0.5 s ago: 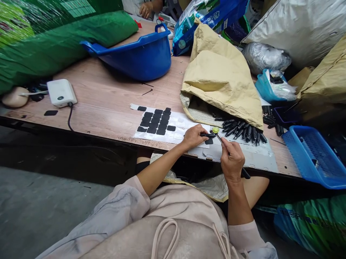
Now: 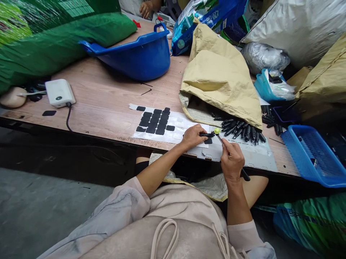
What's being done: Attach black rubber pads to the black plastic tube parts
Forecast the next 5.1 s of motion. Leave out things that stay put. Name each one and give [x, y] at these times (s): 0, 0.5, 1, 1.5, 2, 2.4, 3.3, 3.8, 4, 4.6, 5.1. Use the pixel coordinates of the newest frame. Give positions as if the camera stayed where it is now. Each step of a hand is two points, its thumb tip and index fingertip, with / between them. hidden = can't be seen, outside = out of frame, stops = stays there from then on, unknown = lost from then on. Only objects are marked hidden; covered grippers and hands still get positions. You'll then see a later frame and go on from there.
small mallet with yellow tip: [230, 152] [237, 154] [238, 155] [237, 155] [237, 155] [237, 155] [238, 154] [224, 150] [230, 151] [237, 155] [237, 154]
black plastic tube: [207, 135] [207, 134] [206, 176] [186, 178] hidden hidden hidden hidden hidden hidden hidden
left hand: [206, 138]/[207, 135] [207, 134]/[206, 135] [204, 175]/[205, 173] [200, 174]/[201, 174] [208, 114]/[212, 113] [208, 117]/[210, 115] [207, 136]/[208, 133] stops
right hand: [225, 144]/[222, 139] [231, 148]/[229, 144] [229, 149]/[228, 144] [229, 149]/[228, 144] [228, 149]/[227, 144] [229, 149]/[228, 144] [233, 147]/[230, 141] [221, 144]/[216, 138] [225, 144]/[220, 138] [230, 147]/[228, 142] [228, 147]/[227, 143]

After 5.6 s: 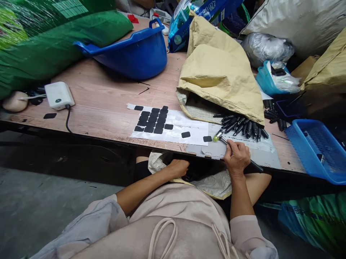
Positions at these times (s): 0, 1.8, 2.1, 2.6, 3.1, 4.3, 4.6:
small mallet with yellow tip: [237, 152] [237, 153] [238, 153] [238, 152] [237, 153] [227, 149] [230, 149]
right hand: [228, 145]/[227, 140] [228, 146]/[227, 141] [228, 145]/[228, 140] [229, 145]/[228, 141] [228, 146]/[228, 141] [222, 143]/[218, 136] [225, 142]/[221, 135]

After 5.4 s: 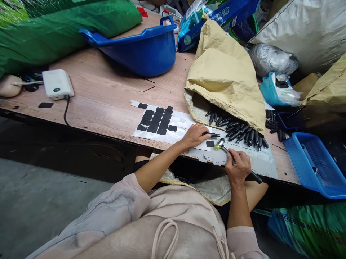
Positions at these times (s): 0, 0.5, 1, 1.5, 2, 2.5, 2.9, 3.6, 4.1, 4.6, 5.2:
small mallet with yellow tip: [238, 160] [238, 162] [238, 161] [238, 161] [238, 161] [238, 161] [234, 154] [230, 154] [234, 151] [231, 155] [238, 160]
black plastic tube: hidden hidden hidden [211, 118] [209, 132] stops
left hand: [210, 135]/[208, 135] [194, 177]/[195, 177] [212, 146]/[209, 146] [209, 122]/[208, 123] [208, 136]/[207, 134] [207, 138]/[207, 137] [207, 138]/[207, 137] [207, 137]/[207, 136] stops
right hand: [230, 153]/[229, 149] [228, 153]/[228, 149] [228, 153]/[228, 149] [228, 153]/[228, 148] [228, 153]/[228, 148] [230, 152]/[229, 148] [228, 145]/[225, 139] [225, 144]/[220, 138] [229, 143]/[224, 135] [229, 143]/[223, 136] [233, 148]/[229, 142]

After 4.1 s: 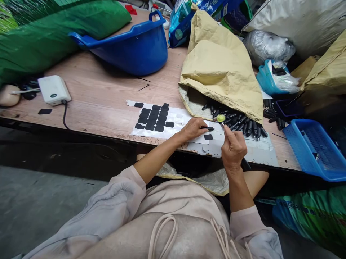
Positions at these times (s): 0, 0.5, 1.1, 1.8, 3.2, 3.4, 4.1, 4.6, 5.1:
small mallet with yellow tip: [232, 142] [230, 146] [237, 151] [236, 153] [237, 151] [236, 151] stops
left hand: [207, 130]/[207, 130] [207, 130]/[208, 130] [205, 129]/[207, 128] [205, 131]/[206, 129] [208, 133]/[208, 132] [207, 132]/[207, 132] [194, 170]/[195, 170] [207, 157]/[206, 155] [204, 107]/[202, 107]
right hand: [226, 134]/[222, 127] [227, 135]/[221, 128] [231, 139]/[228, 134] [231, 142]/[229, 135] [230, 140]/[229, 135] [228, 142]/[227, 137] [226, 143]/[225, 138] stops

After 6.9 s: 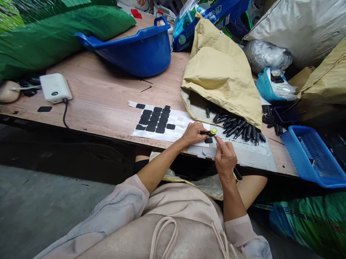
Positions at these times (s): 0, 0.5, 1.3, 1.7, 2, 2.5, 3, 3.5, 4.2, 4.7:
small mallet with yellow tip: [225, 153] [231, 154] [234, 155] [234, 155] [234, 154] [234, 153] [233, 154] [233, 155] [234, 154] [229, 155]
black plastic tube: [208, 112] [208, 112] [208, 112] [208, 112] [208, 112] [209, 111] [209, 111] [210, 110] [207, 132] [208, 135]
left hand: [208, 136]/[209, 134] [208, 135]/[208, 134] [208, 129]/[204, 136] [196, 170]/[196, 170] [193, 170]/[193, 170] [211, 112]/[206, 111] [210, 113]/[207, 113] [212, 110]/[210, 110] [207, 135]/[207, 133] [208, 137]/[208, 135]
right hand: [221, 144]/[218, 137] [226, 143]/[224, 136] [225, 145]/[224, 141] [224, 143]/[224, 141] [224, 143]/[224, 141] [224, 144]/[224, 142] [225, 146]/[226, 144] [225, 146]/[226, 145] [225, 145]/[225, 145] [223, 143]/[222, 136]

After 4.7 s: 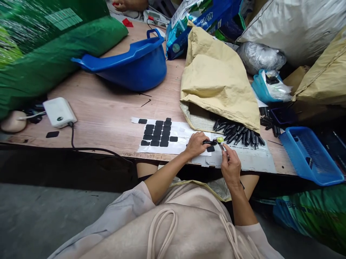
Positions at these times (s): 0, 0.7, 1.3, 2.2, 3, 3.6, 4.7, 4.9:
small mallet with yellow tip: [230, 162] [230, 162] [237, 161] [236, 160] [236, 160] [236, 160] [229, 160] [232, 161]
black plastic tube: hidden hidden hidden hidden [214, 124] [208, 140] stops
left hand: [209, 145]/[210, 142] [208, 145]/[208, 143] [208, 144]/[207, 143] [183, 173]/[188, 166] [215, 128]/[213, 127] [206, 143]/[207, 140] stops
right hand: [224, 151]/[223, 144] [224, 152]/[220, 144] [228, 154]/[226, 150] [226, 154]/[226, 149] [226, 154]/[226, 150] [227, 154]/[226, 151] [224, 151]/[219, 143] [227, 152]/[224, 144]

